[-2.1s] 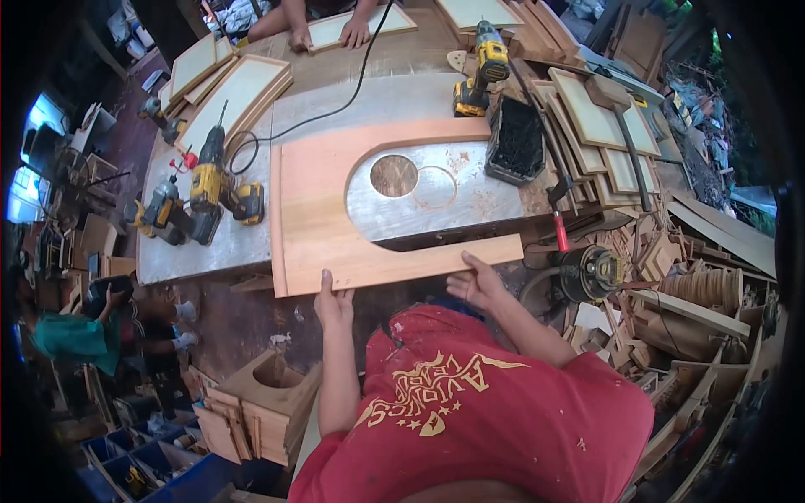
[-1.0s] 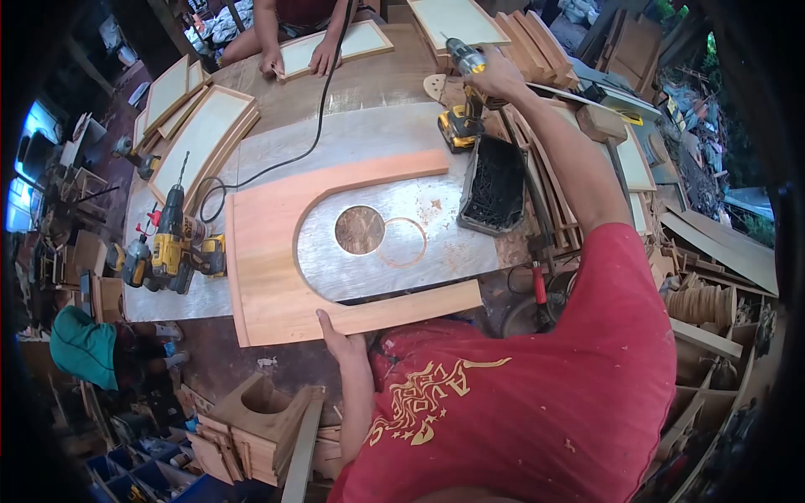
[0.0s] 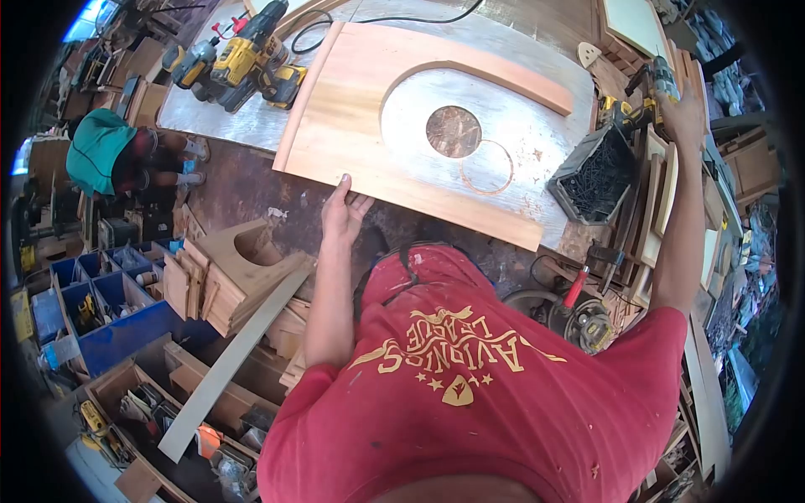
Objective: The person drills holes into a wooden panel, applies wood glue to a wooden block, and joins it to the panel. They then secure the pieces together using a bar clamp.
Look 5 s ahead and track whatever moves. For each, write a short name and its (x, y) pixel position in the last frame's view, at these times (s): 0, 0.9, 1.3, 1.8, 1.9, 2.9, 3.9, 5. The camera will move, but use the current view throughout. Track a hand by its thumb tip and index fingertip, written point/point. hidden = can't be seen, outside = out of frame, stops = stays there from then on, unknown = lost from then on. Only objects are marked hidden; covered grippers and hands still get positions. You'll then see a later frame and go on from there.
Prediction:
left hand: (344, 176)/(354, 174) (357, 192)/(362, 193) (347, 190)/(343, 179) (334, 176)/(331, 177) (304, 185)/(299, 179) (369, 235)/(374, 201) (303, 160)/(311, 155) (303, 159)/(309, 158)
right hand: (663, 89)/(685, 76) (431, 185)/(442, 168) (432, 185)/(441, 171) (431, 186)/(439, 172) (430, 185)/(439, 170) (428, 187)/(433, 175) (406, 217)/(415, 180) (415, 215)/(419, 187)

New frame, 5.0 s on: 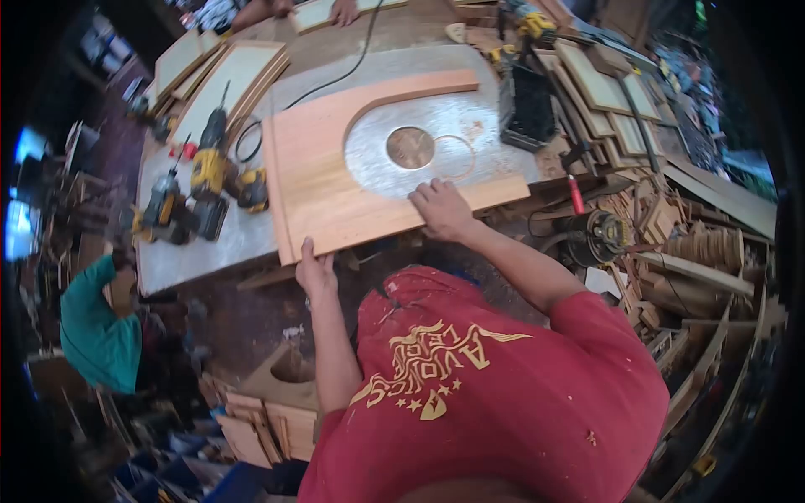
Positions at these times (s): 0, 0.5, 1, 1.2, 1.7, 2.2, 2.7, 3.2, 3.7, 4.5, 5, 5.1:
long wooden block: hidden hidden hidden hidden hidden outside outside outside outside (328, 320) (374, 351) (384, 357)
left hand: (306, 240)/(308, 239) (306, 240)/(308, 241) (340, 236)/(337, 232) (337, 235)/(339, 235) (371, 236)/(371, 240) (371, 236)/(372, 241) (370, 242)/(370, 247) (351, 237)/(354, 241) (372, 246)/(368, 245) (370, 349)/(345, 355) (456, 384)/(456, 393) (461, 382)/(460, 390)
right hand: (426, 223)/(416, 198) (427, 224)/(415, 199) (490, 129)/(476, 102) outside (573, 9)/(577, 5) (560, 19)/(564, 17) outside outside unknown

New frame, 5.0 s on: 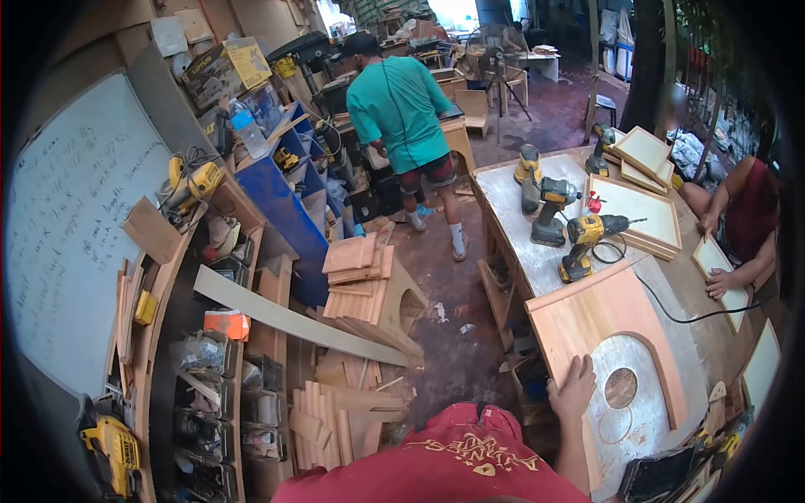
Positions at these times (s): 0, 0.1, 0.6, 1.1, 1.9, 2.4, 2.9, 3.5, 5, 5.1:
long wooden block: (450, 380) (442, 389) (416, 412) (404, 437) (382, 404) (439, 387) (411, 413) (418, 342) (408, 374) (411, 375)
wood glue bottle with red cap: (592, 206) (592, 206) (592, 206) (592, 206) (592, 206) (592, 206) (592, 206) (592, 206) (582, 235) (581, 234)
left hand: (396, 449)/(385, 448) (398, 453)/(387, 452) (412, 441)/(398, 436) (404, 456)/(390, 453) (407, 419)/(397, 410) (433, 405)/(422, 396) (421, 417)/(413, 411) (417, 364)/(414, 366) (431, 369)/(427, 368) (432, 360)/(429, 358)
right hand: (555, 384)/(581, 359) (554, 384)/(580, 357) (551, 381)/(565, 361) (554, 383)/(564, 379) (572, 392)/(584, 388) (614, 436)/(617, 434) (619, 230)/(619, 224) (565, 211)/(555, 181) (591, 235)/(586, 234) (592, 236)/(589, 234)

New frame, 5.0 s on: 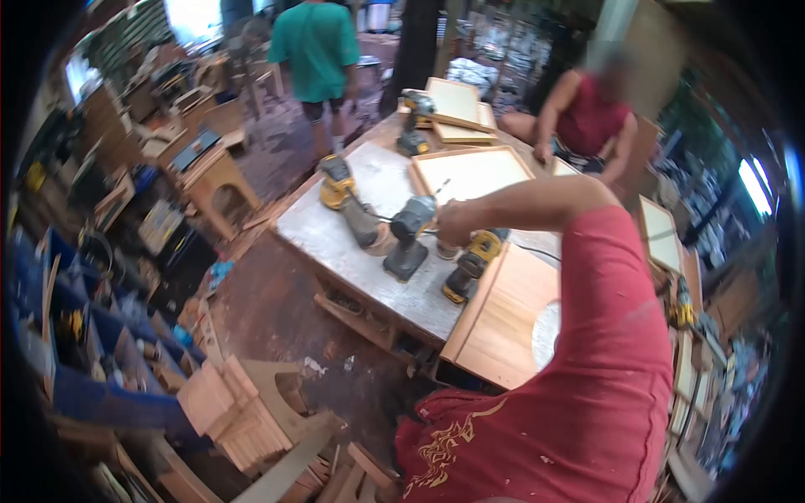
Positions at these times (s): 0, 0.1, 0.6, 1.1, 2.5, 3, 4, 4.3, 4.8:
long wooden block: (374, 470) (376, 470) (374, 466) (360, 461) (426, 467) (451, 442) (473, 445) (480, 450) (482, 455)
wood glue bottle with red cap: (449, 241) (450, 243) (443, 258) (418, 305) (673, 400) (623, 427) (596, 447) (598, 458) (599, 451)
left hand: (386, 452)/(379, 451) (380, 444)/(372, 442) (375, 439)/(366, 434) (378, 435)/(367, 426) (441, 467)/(430, 445) (429, 429)/(449, 432) (458, 429)/(478, 424) (467, 432)/(485, 436) (468, 435)/(487, 446)
right hand: (464, 240)/(454, 239) (467, 242)/(459, 238) (464, 254)/(450, 253) (427, 281)/(418, 275) (677, 419)/(673, 380) (631, 449)/(628, 403) (589, 476)/(599, 435) (594, 485)/(601, 451) (601, 472)/(607, 438)

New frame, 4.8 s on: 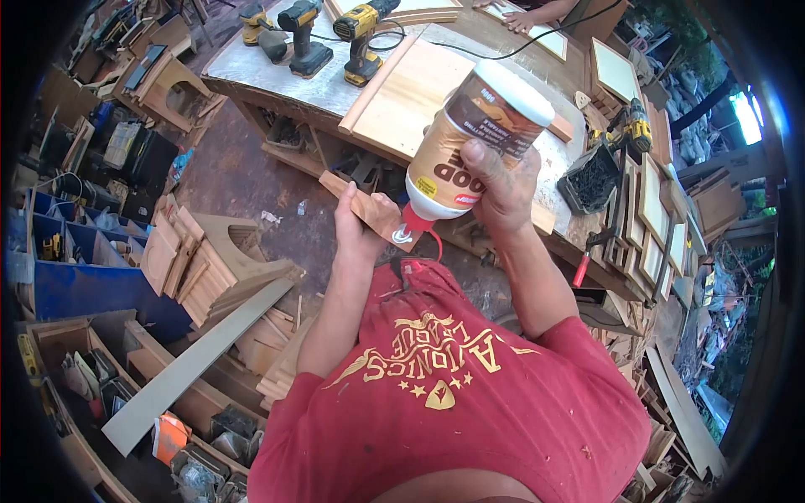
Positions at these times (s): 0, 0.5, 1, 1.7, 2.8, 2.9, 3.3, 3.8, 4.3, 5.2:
long wooden block: (369, 210) (371, 212) (365, 210) (353, 207) (360, 65) (373, 46) (484, 42) (496, 87) (493, 95) (497, 105)
wood glue bottle with red cap: (474, 143) (480, 143) (483, 146) (477, 154) (569, 151) stops
left hand: (347, 181)/(371, 195) (348, 180)/(372, 196) (344, 178)/(366, 191) (329, 182)/(350, 195) (419, 95)/(379, 79) (444, 90)/(391, 70) (468, 116)/(437, 58) (392, 146)/(400, 110) stops
right hand: (462, 143)/(467, 107) (471, 141)/(475, 102) (483, 142)/(472, 112) (491, 143)/(475, 121) (577, 161)/(556, 141) (578, 150)/(550, 136) (450, 85)/(468, 59) (420, 92)/(434, 83) (415, 99)/(424, 90) (417, 108)/(425, 99)

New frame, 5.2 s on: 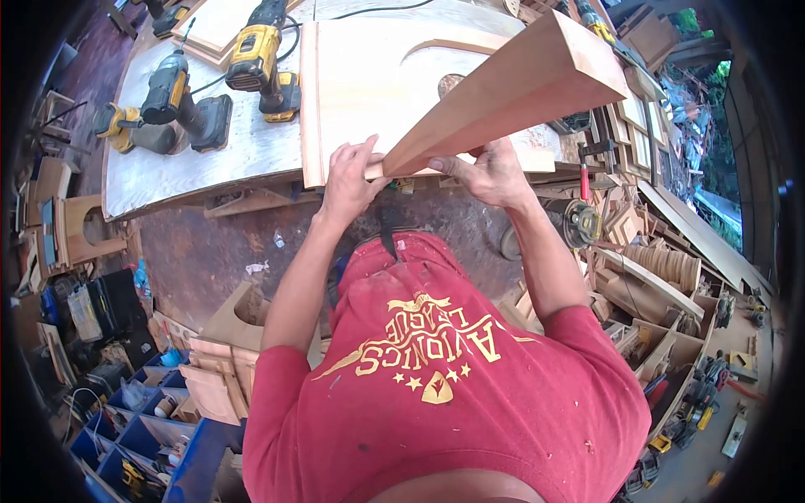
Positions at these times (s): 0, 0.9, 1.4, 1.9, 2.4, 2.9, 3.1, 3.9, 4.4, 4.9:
long wooden block: (503, 101) (423, 99) (292, 153) (286, 185) (323, 116) (437, 99) (452, 100) (465, 98) (404, 93) (365, 95)
left hand: (387, 180)/(376, 137) (391, 177)/(385, 149) (399, 177)/(388, 152) (390, 178)/(387, 152) (394, 175)/(391, 160) (385, 178)/(377, 144) (384, 176)/(375, 144) (382, 175)/(377, 151) stops
right hand: (433, 162)/(433, 140) (426, 177)/(423, 144) (422, 176)/(435, 132) (421, 176)/(434, 133) (421, 179)/(428, 138) (418, 178)/(422, 139) (418, 178)/(422, 139) (417, 177)/(421, 142) (401, 183)/(425, 139) (434, 180)/(439, 146)

